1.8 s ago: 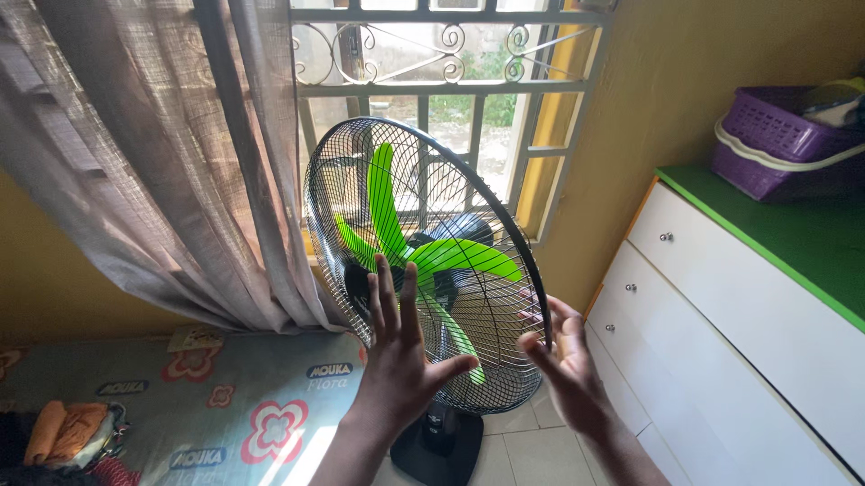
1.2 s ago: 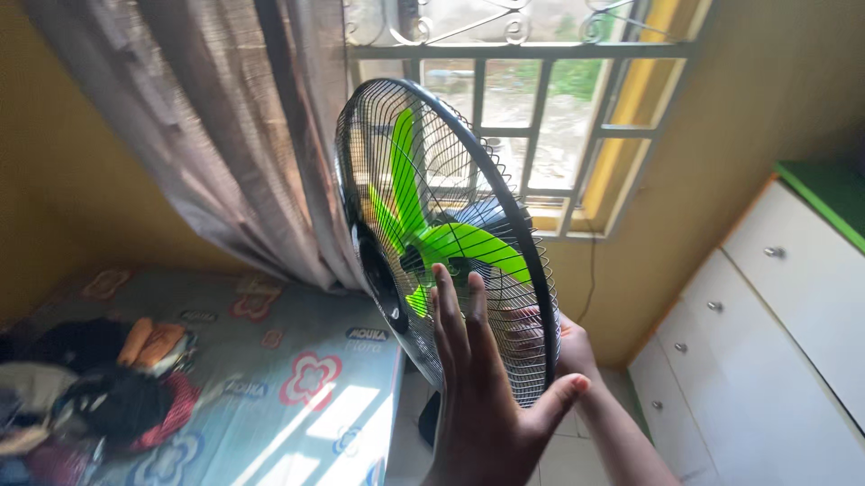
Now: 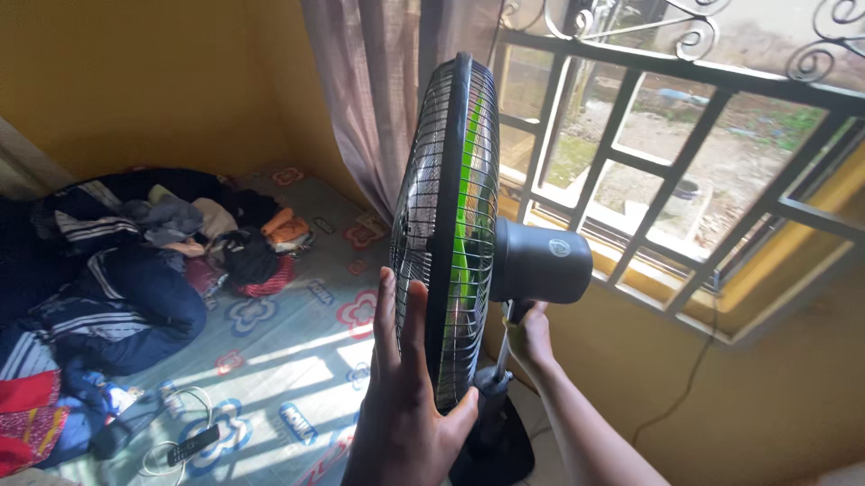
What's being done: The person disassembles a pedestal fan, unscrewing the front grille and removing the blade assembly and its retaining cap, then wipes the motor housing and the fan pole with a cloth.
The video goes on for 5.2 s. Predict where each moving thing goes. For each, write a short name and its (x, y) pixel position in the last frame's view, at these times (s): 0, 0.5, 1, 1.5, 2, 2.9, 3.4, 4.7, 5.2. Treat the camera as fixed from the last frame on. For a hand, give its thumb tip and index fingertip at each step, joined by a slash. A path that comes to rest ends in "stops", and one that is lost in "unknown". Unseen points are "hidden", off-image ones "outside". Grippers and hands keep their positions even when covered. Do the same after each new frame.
black pedestal fan: (497, 270) (558, 309) (712, 372) (814, 456) outside outside outside (710, 370) (710, 370)
round wire front grille: (412, 250) (463, 276) (591, 325) (675, 383) (641, 393) outside outside (645, 405) (655, 429)
black grille retaining ring: (449, 243) (502, 276) (671, 334) (807, 443) (787, 451) outside (773, 468) (751, 429) (765, 443)
green five-blade propeller: (464, 236) (537, 274) (655, 322) (721, 386) (722, 418) outside outside (671, 386) (671, 386)
black blade retaining cap: hidden hidden hidden (685, 370) (696, 392) hidden hidden hidden hidden
left hand: (481, 396)/(409, 277) (498, 458)/(440, 318) outside/(669, 379) outside outside outside outside outside outside
right hand: (498, 297)/(533, 268) (552, 339)/(604, 320) (688, 373)/(659, 354) (760, 457)/(730, 422) outside outside outside outside outside

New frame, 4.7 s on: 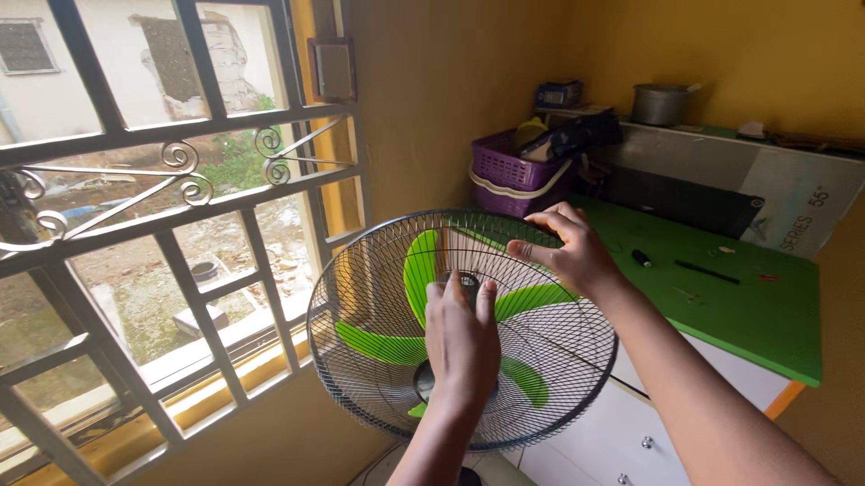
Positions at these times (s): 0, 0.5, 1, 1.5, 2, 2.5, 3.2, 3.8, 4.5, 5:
round wire front grille: (457, 364) (465, 363) (455, 365) (457, 366) (454, 363) (435, 360) (451, 398) (458, 443) outside hidden
black grille retaining ring: (462, 328) (467, 324) (461, 326) (463, 325) (460, 323) (435, 348) (470, 318) (474, 455) outside hidden
left hand: (487, 285)/(456, 275) (495, 281)/(472, 276) (482, 277)/(463, 277) (484, 278)/(463, 274) (482, 276)/(461, 269) (487, 276)/(470, 269) (490, 330)/(468, 319) (459, 400)/(442, 387) outside unknown
right hand: (509, 253)/(526, 222) (525, 235)/(530, 216) (516, 236)/(534, 215) (550, 235)/(573, 244) (544, 228)/(582, 242) (560, 241)/(583, 240) (531, 274)/(557, 275) (492, 369)/(512, 362) outside unknown

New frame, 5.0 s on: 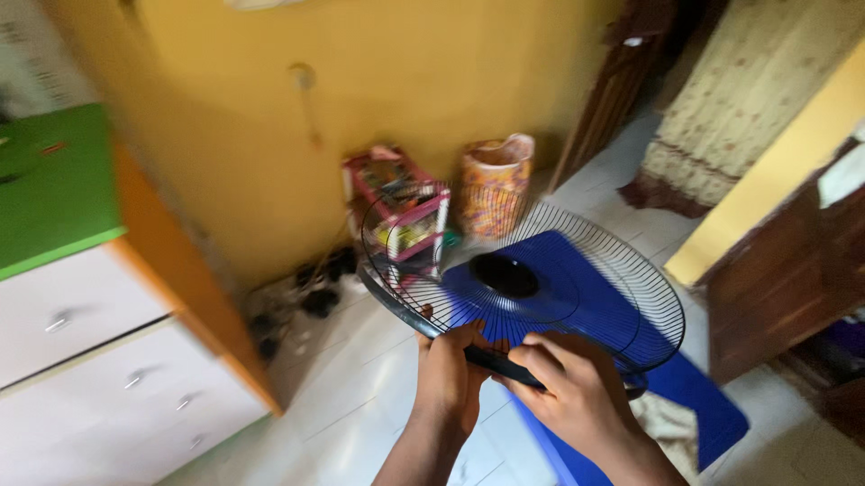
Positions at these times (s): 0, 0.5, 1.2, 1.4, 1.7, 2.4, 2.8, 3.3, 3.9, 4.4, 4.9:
round wire front grille: (507, 275) (638, 225) (579, 284) (573, 278) (552, 277) outside stops
black grille retaining ring: (500, 331) (590, 305) (571, 328) (567, 327) (561, 326) (425, 380) (425, 380) hidden hidden hidden hidden
left hand: (474, 336)/(439, 306) (553, 344)/(520, 314) (494, 380)/(489, 404) (480, 389)/(490, 413) (464, 384)/(501, 404) (338, 456)/(361, 466) (307, 474)/(294, 461) outside unknown
right hand: (504, 380)/(517, 364) (587, 367)/(580, 357) (559, 415)/(554, 406) (556, 426)/(551, 415) (551, 424)/(545, 412) outside outside/(395, 479) outside outside outside outside

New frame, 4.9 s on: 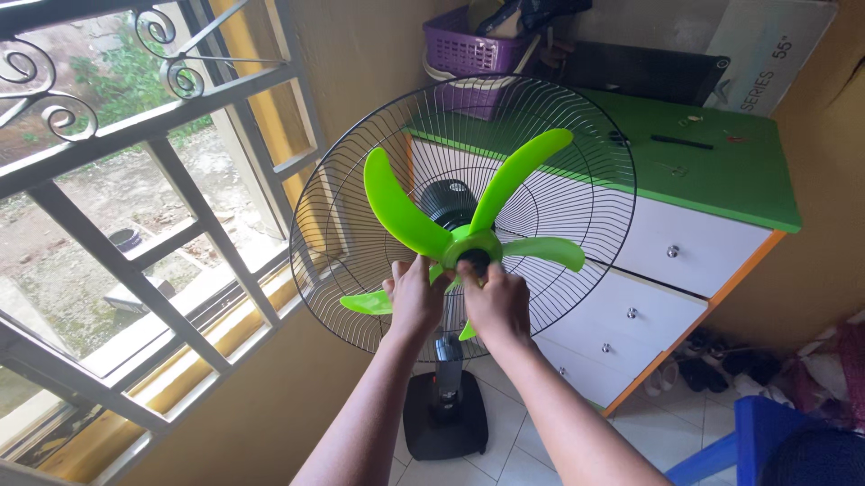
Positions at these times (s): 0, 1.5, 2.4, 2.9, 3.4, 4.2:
right hand: (460, 256)/(481, 281) (467, 265)/(488, 284) (467, 278)/(493, 273) (457, 298)/(482, 300) (464, 302)/(495, 284) (472, 264)/(489, 280)

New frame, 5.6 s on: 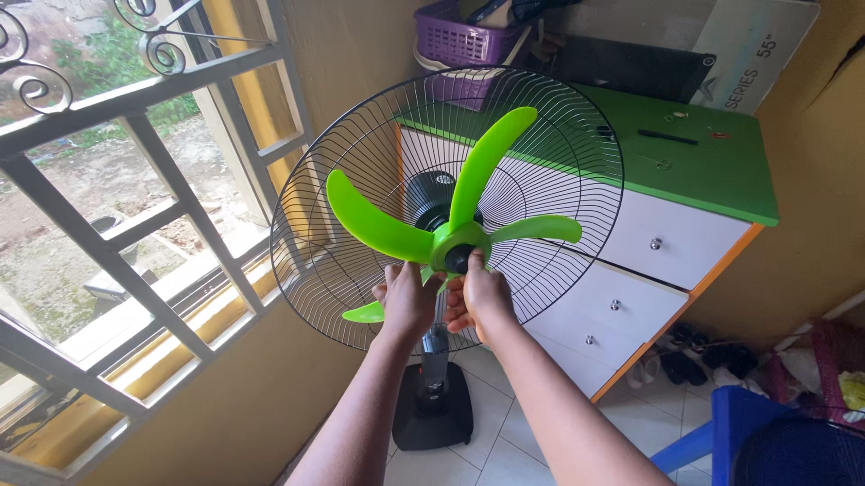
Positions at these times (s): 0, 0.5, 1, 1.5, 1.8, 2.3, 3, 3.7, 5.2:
black blade retaining cap: (462, 258) (466, 259) (459, 252) (460, 254) (467, 256) (466, 257) (468, 263) (471, 266) (467, 285)
right hand: (472, 247)/(455, 289) (452, 244)/(479, 263) (446, 252)/(474, 257) (470, 246)/(464, 279) (460, 246)/(469, 275) (462, 245)/(452, 280) (463, 254)/(462, 286) (461, 260)/(463, 293) (452, 282)/(475, 302)

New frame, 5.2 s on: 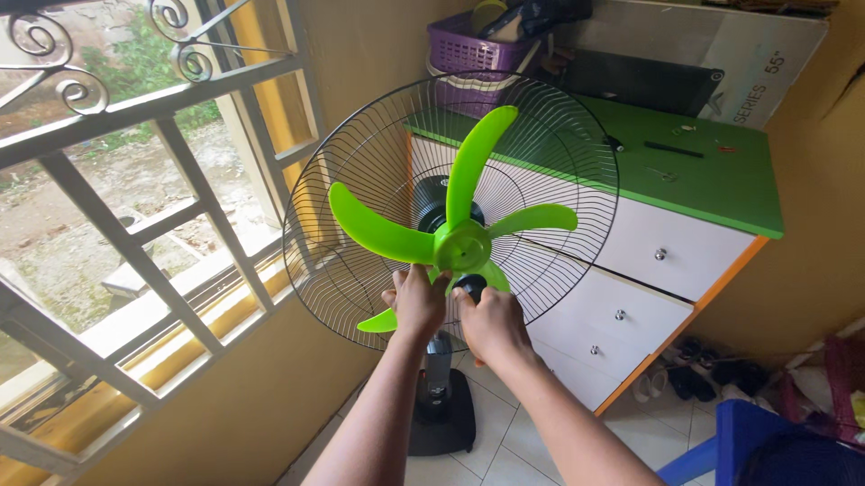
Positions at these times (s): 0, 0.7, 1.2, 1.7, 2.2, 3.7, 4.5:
green five-blade propeller: (462, 248) (420, 254) hidden hidden hidden (437, 263) (469, 255)
black blade retaining cap: (470, 288) (687, 419) outside outside outside hidden hidden
left hand: (454, 272)/(433, 259) (436, 279)/(412, 268) unknown
right hand: (456, 284)/(478, 305) (670, 425)/(680, 435) outside outside outside (573, 395)/(583, 376) (494, 258)/(515, 229)

